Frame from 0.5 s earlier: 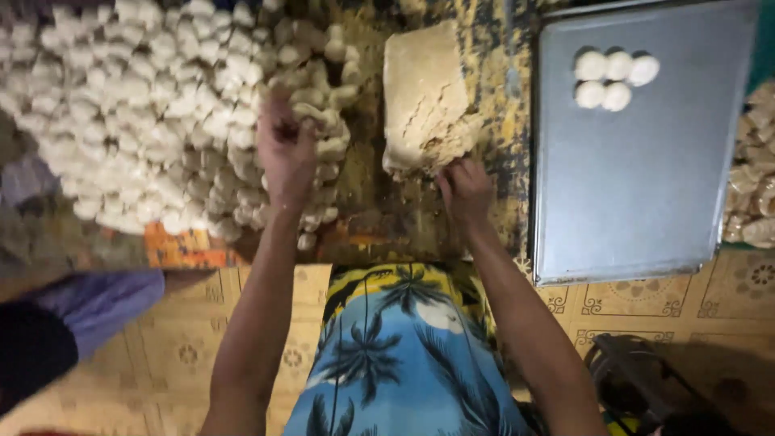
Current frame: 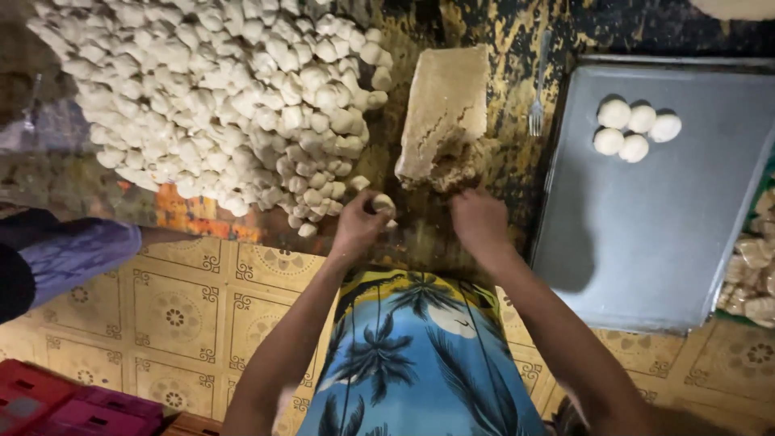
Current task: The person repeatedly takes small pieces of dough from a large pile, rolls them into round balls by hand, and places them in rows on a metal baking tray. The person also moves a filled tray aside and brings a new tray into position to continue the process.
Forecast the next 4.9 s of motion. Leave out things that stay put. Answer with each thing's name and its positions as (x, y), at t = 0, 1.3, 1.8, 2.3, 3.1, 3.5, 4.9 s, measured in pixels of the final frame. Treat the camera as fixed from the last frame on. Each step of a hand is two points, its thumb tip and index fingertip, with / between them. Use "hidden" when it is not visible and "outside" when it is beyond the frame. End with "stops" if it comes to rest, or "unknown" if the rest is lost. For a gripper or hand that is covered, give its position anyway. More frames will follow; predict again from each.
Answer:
small white dough ball: (383, 205) (446, 219) (462, 225) (461, 229) (677, 153) (660, 154) (660, 154)
small white dough ball: hidden (387, 217) (387, 217) (387, 217) (405, 216) (427, 226) (445, 212)
left hand: (388, 218)/(382, 199) (448, 225)/(452, 207) (466, 230)/(472, 216) (459, 258)/(476, 230) (418, 219)/(420, 211) (435, 240)/(436, 223) (449, 226)/(453, 207)
right hand: (452, 209)/(454, 209) (453, 224)/(455, 206) (476, 229)/(476, 223) (464, 239)/(467, 233) (682, 170)/(699, 159) (571, 197)/(575, 191) (450, 223)/(452, 211)

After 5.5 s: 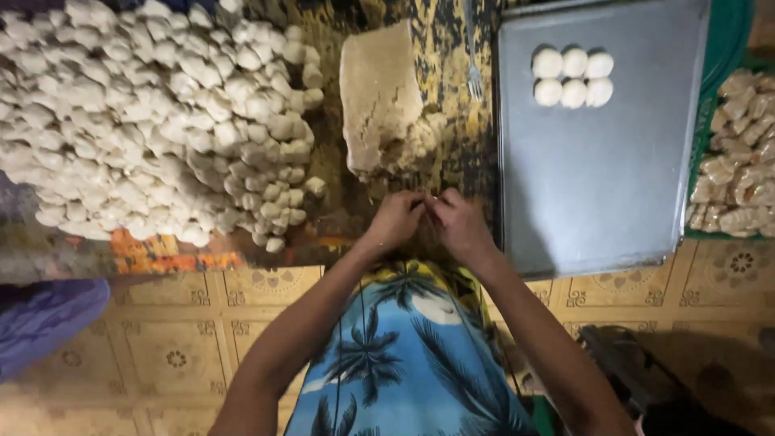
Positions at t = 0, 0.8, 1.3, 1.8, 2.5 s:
small white dough ball: (422, 201) (425, 216) (642, 69) (626, 71) (626, 71)
small white dough piece: (315, 187) (315, 187) (315, 187) (338, 201) (372, 221)
left hand: (425, 207)/(432, 197) (412, 207)/(418, 180) (388, 212)/(393, 195) (319, 193)/(319, 177) (366, 228)/(364, 226)
right hand: (432, 214)/(431, 211) (424, 222)/(433, 211) (642, 76)/(648, 68) (582, 149)/(571, 131) (393, 185)/(395, 185)

